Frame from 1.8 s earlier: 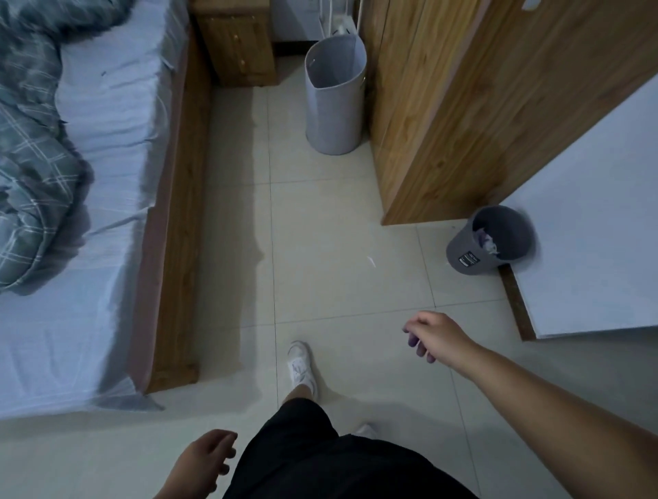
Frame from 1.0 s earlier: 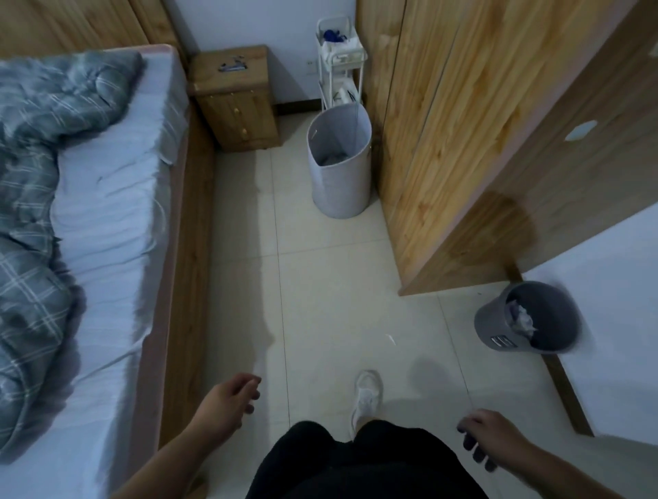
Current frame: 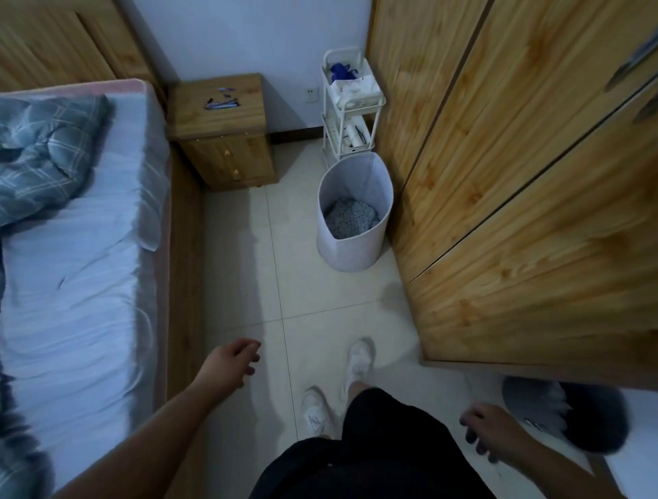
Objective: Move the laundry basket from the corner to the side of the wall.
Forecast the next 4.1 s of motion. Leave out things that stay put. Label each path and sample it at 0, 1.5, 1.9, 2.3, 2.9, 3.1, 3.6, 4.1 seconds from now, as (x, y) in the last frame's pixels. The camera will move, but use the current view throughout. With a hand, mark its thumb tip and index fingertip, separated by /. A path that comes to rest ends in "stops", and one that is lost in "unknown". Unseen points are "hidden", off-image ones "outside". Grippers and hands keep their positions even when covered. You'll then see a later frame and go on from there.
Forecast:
gray fabric laundry basket: (354, 212) (354, 212) (354, 212) (350, 216) (346, 189) (348, 184) (350, 237) (339, 364)
left hand: (252, 347)/(260, 348) (288, 146)/(290, 152) (330, 177)/(321, 175) (317, 182)/(318, 186) (313, 127)/(310, 127) (321, 103)/(322, 110) (381, 146)/(372, 151) (433, 313)/(410, 311)
right hand: (467, 423)/(468, 436) (378, 204)/(373, 208) (387, 201)/(393, 210) (391, 213)/(392, 216) (409, 190)/(407, 189) (417, 191)/(412, 196) (387, 288)/(354, 286) (310, 492)/(284, 457)

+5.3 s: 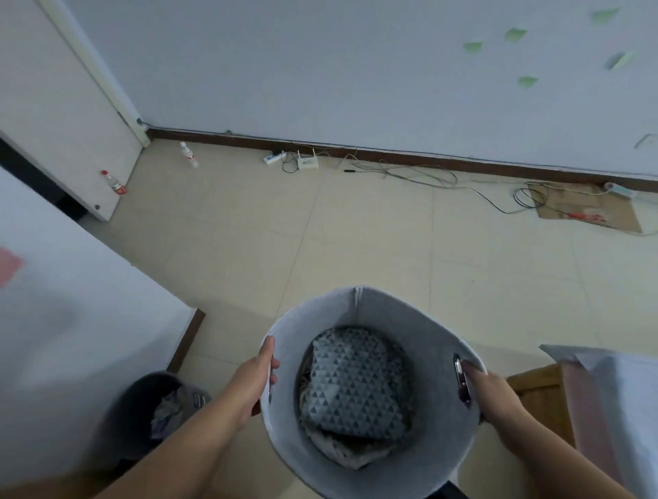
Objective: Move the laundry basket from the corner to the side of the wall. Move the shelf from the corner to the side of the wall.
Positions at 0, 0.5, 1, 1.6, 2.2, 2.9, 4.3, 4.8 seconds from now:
gray fabric laundry basket: (368, 393) (369, 259) (345, 175) (346, 116) (332, 80) (330, 109) (331, 135) (331, 135)
left hand: (270, 336)/(283, 369) (290, 228)/(302, 251) (283, 150)/(295, 170) (294, 95)/(301, 116) (293, 62)/(300, 78) (304, 91)/(306, 108) (287, 62)/(289, 66) (277, 86)/(284, 89)
right hand: (465, 367)/(460, 396) (436, 231)/(435, 251) (406, 152)/(404, 170) (392, 97)/(391, 112) (372, 65)/(368, 76) (360, 103)/(359, 108) (345, 56)/(345, 61) (334, 65)/(339, 66)

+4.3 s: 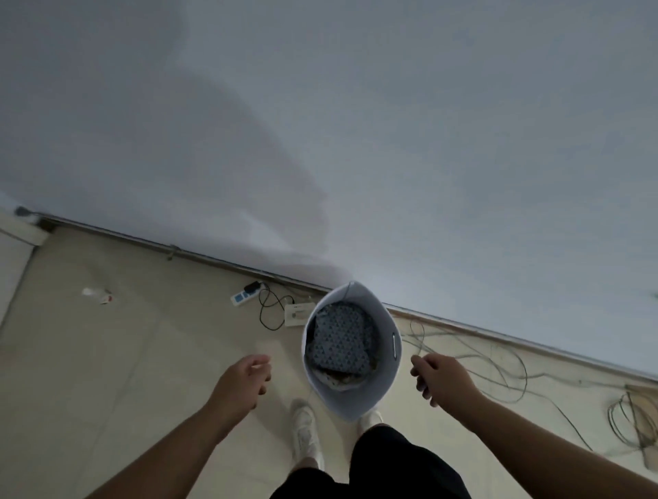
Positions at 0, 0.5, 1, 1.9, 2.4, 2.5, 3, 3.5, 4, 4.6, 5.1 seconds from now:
left hand: (266, 368)/(271, 363) outside outside outside outside unknown
right hand: (415, 361)/(416, 381) (381, 356)/(395, 370) (327, 492)/(340, 491) outside outside outside unknown

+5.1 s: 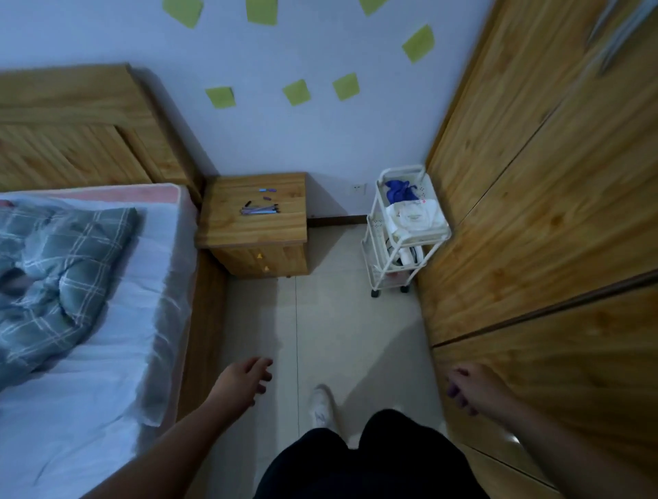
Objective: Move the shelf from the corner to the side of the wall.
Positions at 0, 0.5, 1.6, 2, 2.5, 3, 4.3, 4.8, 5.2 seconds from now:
white tiered shelf cart: (404, 230) (404, 230) (404, 230) (398, 234) (396, 238) (401, 254) (327, 451) outside outside
left hand: (264, 361)/(273, 364) (315, 231)/(321, 235) (374, 144)/(374, 152) (401, 164)/(398, 166) (409, 163)/(399, 173) (428, 159)/(418, 169) (420, 460)/(415, 464) outside outside
right hand: (449, 376)/(448, 389) (461, 318)/(458, 326) (428, 217)/(424, 221) (425, 230)/(423, 227) (429, 231)/(426, 227) (437, 250)/(434, 245) outside outside outside

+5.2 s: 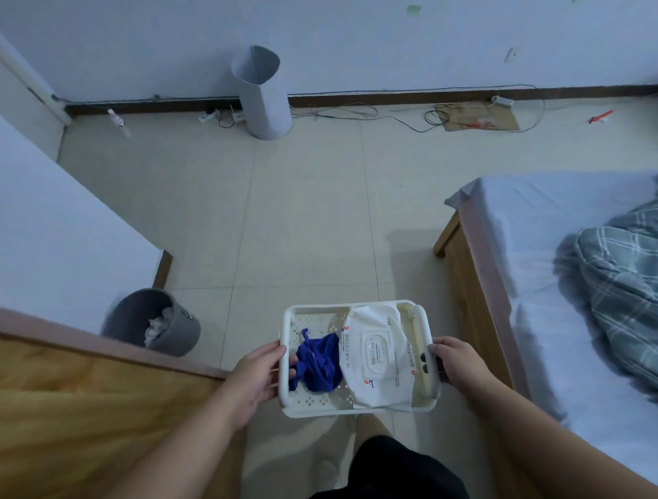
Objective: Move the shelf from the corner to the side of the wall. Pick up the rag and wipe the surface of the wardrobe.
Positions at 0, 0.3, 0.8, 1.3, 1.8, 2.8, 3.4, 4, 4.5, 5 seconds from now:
white tiered shelf cart: (358, 358) (353, 280) (333, 193) (327, 137) (326, 89) (316, 35) (319, 44) (322, 54) stops
blue rag: (318, 362) (318, 362) (318, 362) (318, 362) (318, 362) (318, 362) (318, 362) (318, 362) (318, 362) (304, 47)
left hand: (284, 349)/(291, 346) (289, 268)/(294, 263) (278, 178)/(283, 179) (280, 116)/(285, 115) (286, 69)/(290, 71) (284, 14)/(288, 15) (292, 27)/(295, 29) (296, 37)/(298, 36) (284, 43)/(285, 46) (275, 57)/(277, 58)
right hand: (434, 350)/(421, 351) (415, 261)/(408, 267) (381, 170)/(375, 177) (368, 116)/(363, 121) (363, 64)/(358, 69) (343, 9)/(339, 11) (339, 18)/(339, 21) (340, 32)/(339, 35) (327, 26)/(328, 26) (304, 50)/(305, 46)

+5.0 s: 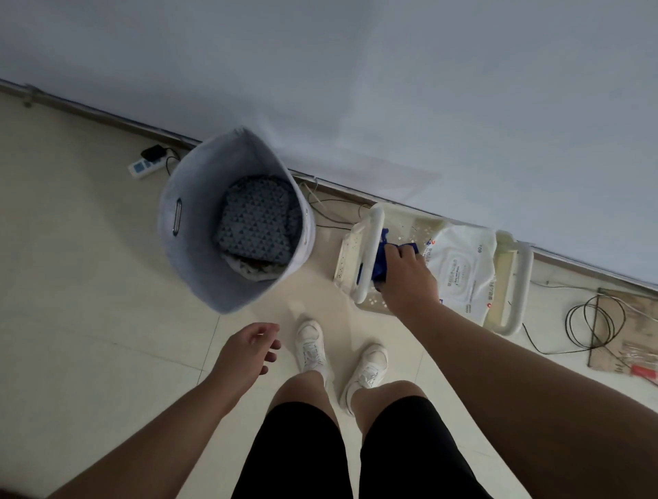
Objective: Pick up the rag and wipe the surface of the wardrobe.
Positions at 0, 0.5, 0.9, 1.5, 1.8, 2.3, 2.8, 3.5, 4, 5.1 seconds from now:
blue rag: (386, 259) (402, 281) (407, 312) outside outside outside outside outside outside outside
left hand: (274, 330)/(281, 331) (253, 357)/(263, 361) (139, 482)/(158, 468) outside outside outside outside outside outside outside
right hand: (380, 280)/(389, 255) (424, 299)/(418, 281) (436, 325)/(451, 345) outside outside outside outside outside outside outside

